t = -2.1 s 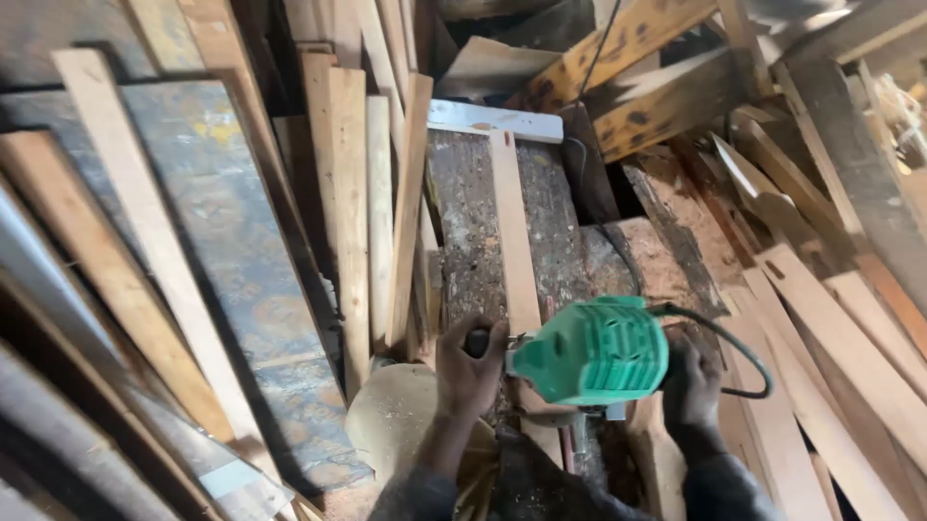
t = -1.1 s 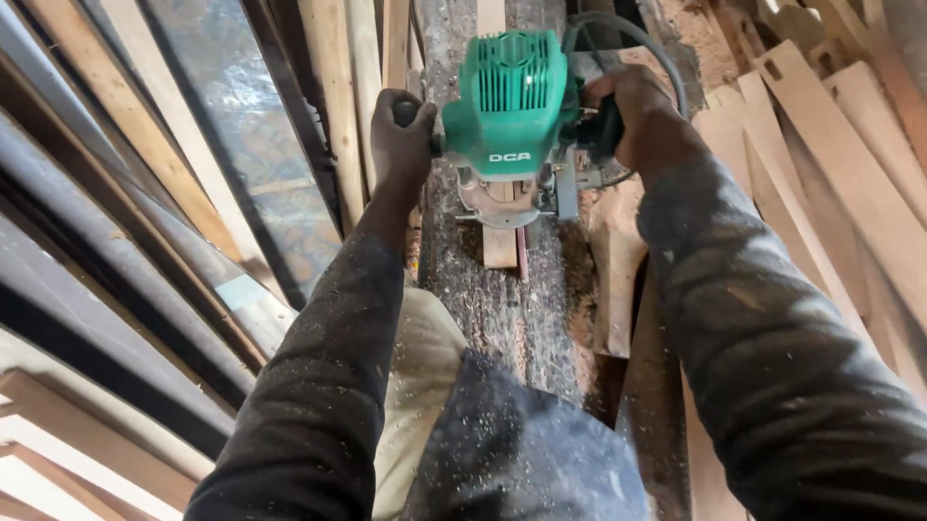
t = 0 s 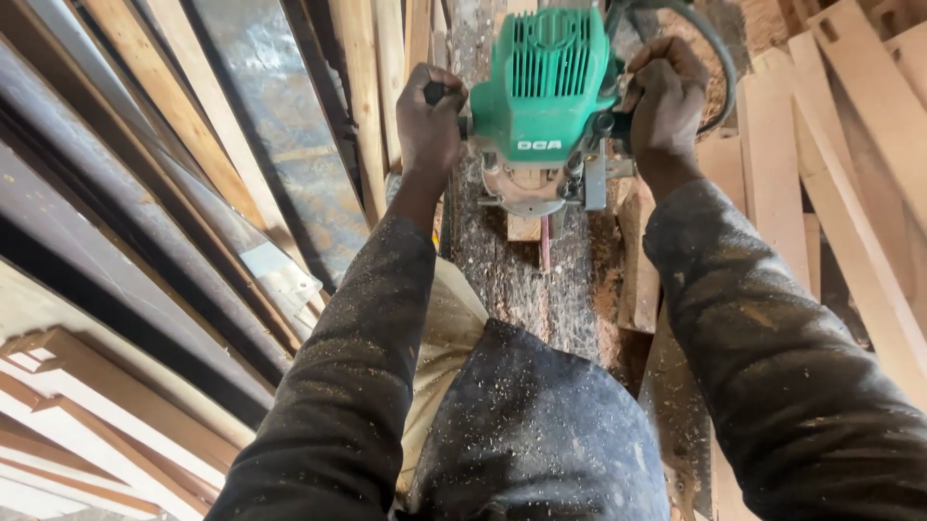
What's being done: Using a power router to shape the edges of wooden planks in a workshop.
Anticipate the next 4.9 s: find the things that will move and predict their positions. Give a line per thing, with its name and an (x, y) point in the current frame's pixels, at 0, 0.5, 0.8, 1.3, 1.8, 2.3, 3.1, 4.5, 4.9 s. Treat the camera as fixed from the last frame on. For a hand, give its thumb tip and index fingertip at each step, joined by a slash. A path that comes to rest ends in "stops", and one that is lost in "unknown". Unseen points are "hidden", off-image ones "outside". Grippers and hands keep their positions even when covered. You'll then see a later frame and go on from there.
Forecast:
left hand: (460, 98)/(458, 86) (462, 96)/(460, 85) (461, 95)/(458, 84) (467, 89)/(456, 89) (440, 63)/(458, 100) (444, 77)/(465, 100) (451, 72)/(475, 110) (439, 82)/(453, 85) (432, 78)/(443, 84)
right hand: (646, 76)/(639, 72) (649, 69)/(641, 70) (649, 69)/(641, 70) (649, 73)/(639, 76) (648, 71)/(640, 72) (643, 81)/(639, 94) (639, 82)/(630, 88) (650, 67)/(631, 84) (658, 58)/(676, 9)

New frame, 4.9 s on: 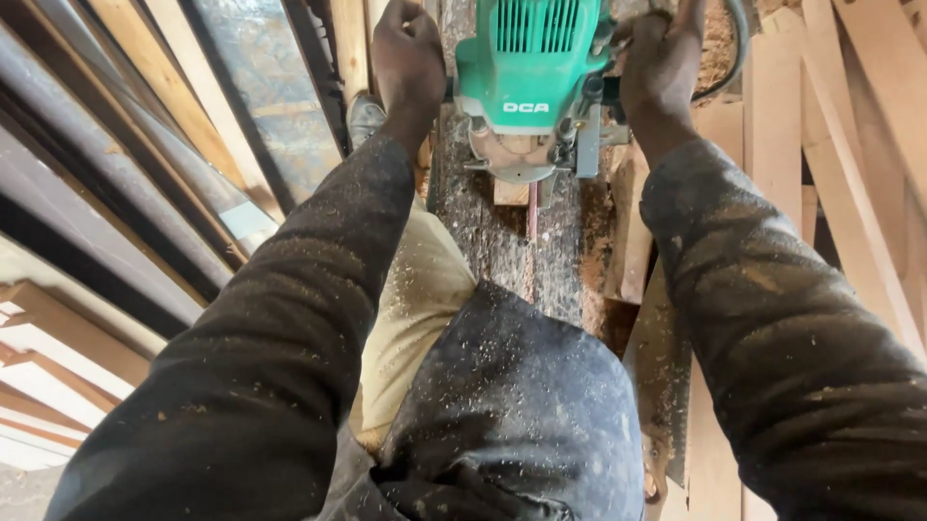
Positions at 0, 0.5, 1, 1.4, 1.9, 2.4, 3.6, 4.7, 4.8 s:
left hand: (415, 30)/(427, 37) (428, 43)/(440, 49) (428, 19)/(438, 35) (429, 30)/(441, 38) (436, 40)/(446, 52) (433, 27)/(437, 38) (429, 23)/(441, 24) (439, 30)/(444, 42) (432, 27)/(441, 34)
right hand: (659, 19)/outside (646, 51)/(643, 49) unknown

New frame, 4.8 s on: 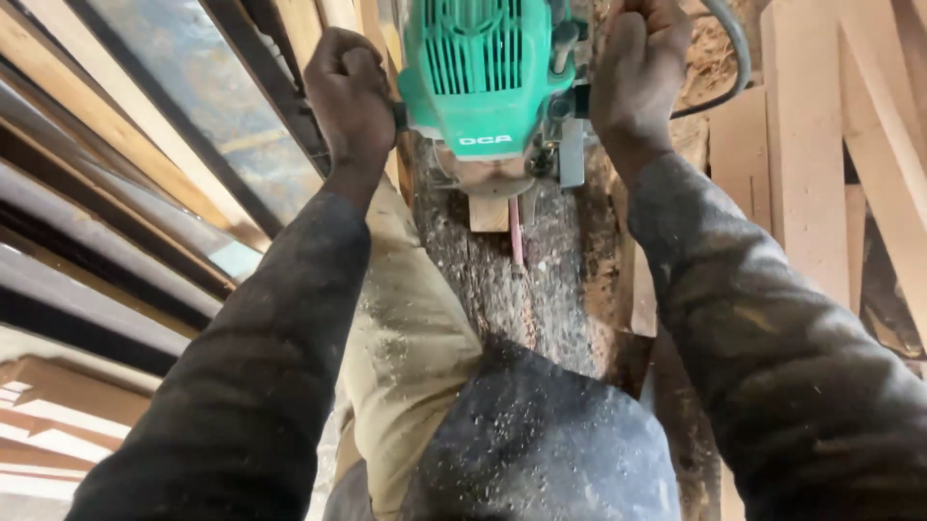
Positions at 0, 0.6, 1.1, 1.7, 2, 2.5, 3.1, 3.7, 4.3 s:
green power router: (481, 98) (475, 93) (480, 86) (478, 98) (452, 80) (461, 75) (468, 65) (470, 66) (472, 56)
left hand: (362, 59)/(374, 67) (359, 52)/(368, 57) (368, 50)/(384, 62) (369, 61)/(384, 69) (326, 26)/(347, 41) (340, 36)/(364, 40) (348, 37)/(362, 37) (352, 47)/(369, 42) (358, 40)/(371, 32)
right hand: (633, 29)/(637, 55) (635, 13)/(634, 38) (626, 26)/(620, 43) (610, 31)/(617, 59) (629, 24)/(602, 43) outside/(610, 28) outside outside/(611, 18) outside/(609, 6)

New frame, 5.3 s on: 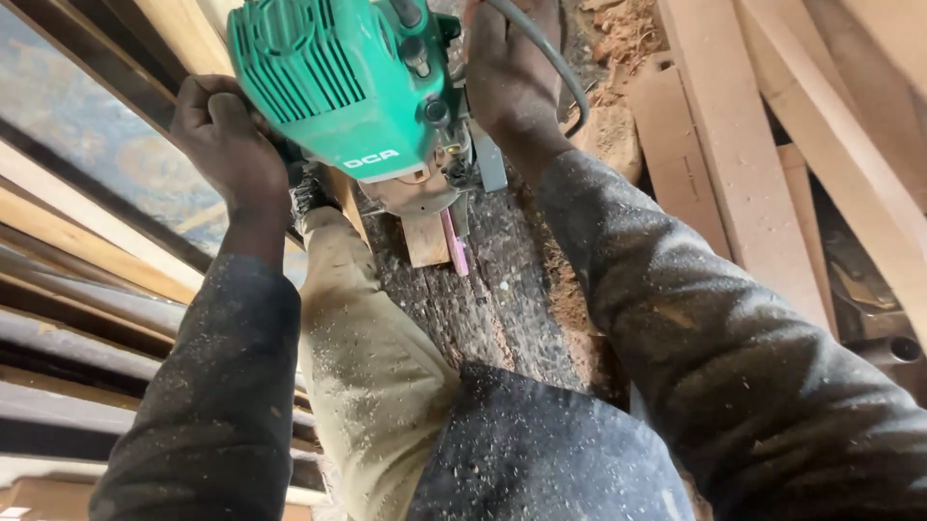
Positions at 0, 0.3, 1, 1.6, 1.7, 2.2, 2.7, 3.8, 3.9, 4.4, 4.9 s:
green power router: (355, 109) (375, 122) (374, 124) (358, 120) (366, 117) (347, 111) (373, 128) (353, 116) (338, 111) (371, 128) (357, 142)
left hand: (232, 106)/(244, 107) (263, 119)/(276, 124) (259, 118)/(278, 127) (243, 113)/(253, 114) (249, 112)/(262, 116) (223, 114)/(240, 100) (264, 121)/(280, 124) (229, 115)/(247, 107) (212, 113)/(224, 98) (255, 116)/(275, 128) (224, 135)/(250, 140)
right hand: (501, 9)/(494, 16) (491, 17)/(486, 56) (494, 18)/(481, 56) (492, 3)/(478, 33) (497, 11)/(486, 40) outside/(471, 21) (490, 18)/(481, 59) outside/(481, 38) (480, 3)/(479, 30) (487, 24)/(484, 64) (496, 42)/(472, 50)

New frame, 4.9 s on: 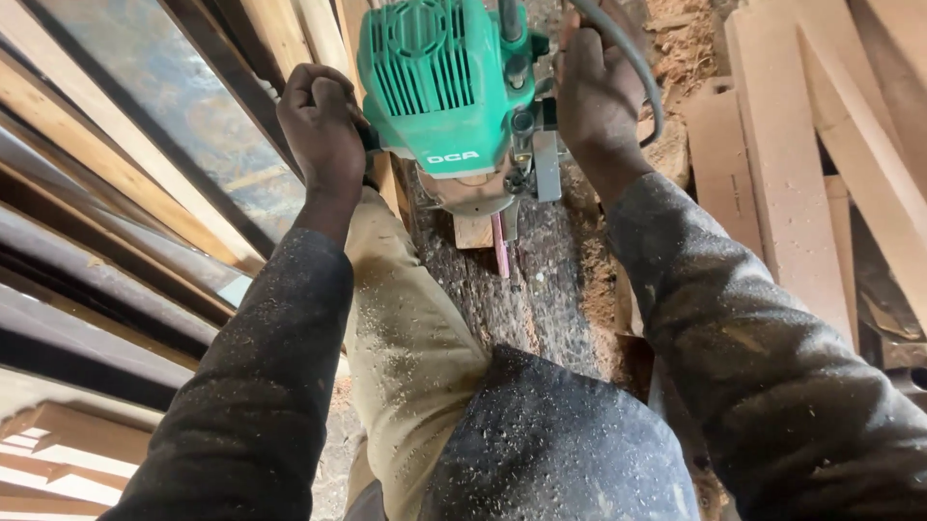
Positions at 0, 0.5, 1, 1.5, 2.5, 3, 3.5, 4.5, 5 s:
green power router: (446, 109) (443, 110) (458, 132) (448, 123) (455, 126) (459, 126) (454, 130) (456, 114) (450, 92)
left hand: (330, 87)/(351, 95) (325, 82)/(343, 98) (347, 105)/(361, 120) (332, 104)/(349, 112) (344, 101)/(356, 116) (339, 101)/(357, 109) (325, 85)/(337, 104) (341, 80)/(360, 102) (335, 58)/(349, 81)
right hand: (587, 34)/(565, 38) (582, 32)/(583, 53) (585, 63)/(572, 66) (587, 53)/(585, 70) (583, 63)/(574, 90) (592, 48)/(589, 69) (608, 53)/(588, 67) (583, 36)/(566, 61) (590, 17)/(563, 8)

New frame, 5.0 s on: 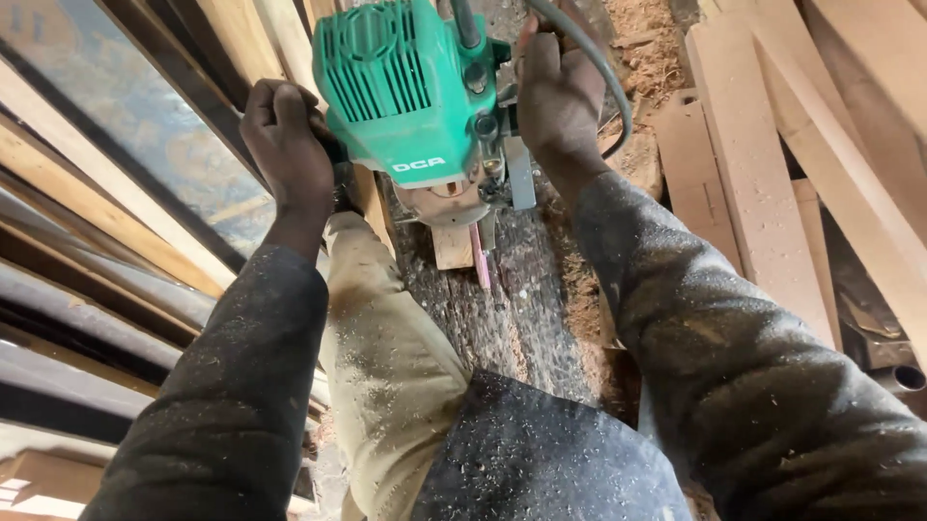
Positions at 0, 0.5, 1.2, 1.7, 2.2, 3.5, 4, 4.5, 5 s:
green power router: (410, 116) (422, 109) (422, 115) (414, 104) (399, 100) (415, 150) (411, 155) (423, 160) (410, 156)
left hand: (293, 89)/(311, 110) (309, 83)/(331, 98) (329, 119)/(320, 105) (289, 94)/(295, 78) (262, 73)/(282, 77) (287, 135)/(306, 134) (291, 128)/(303, 139) (306, 140)/(324, 145) (298, 141)/(302, 144)
right hand: (539, 38)/(512, 31) (534, 28)/(528, 57) (541, 37)/(527, 63) (543, 12)/(528, 31) (533, 3)/(513, 15) (539, 70)/(526, 80) (532, 81)/(520, 90) (537, 93)/(524, 103) (546, 77)/(531, 98)

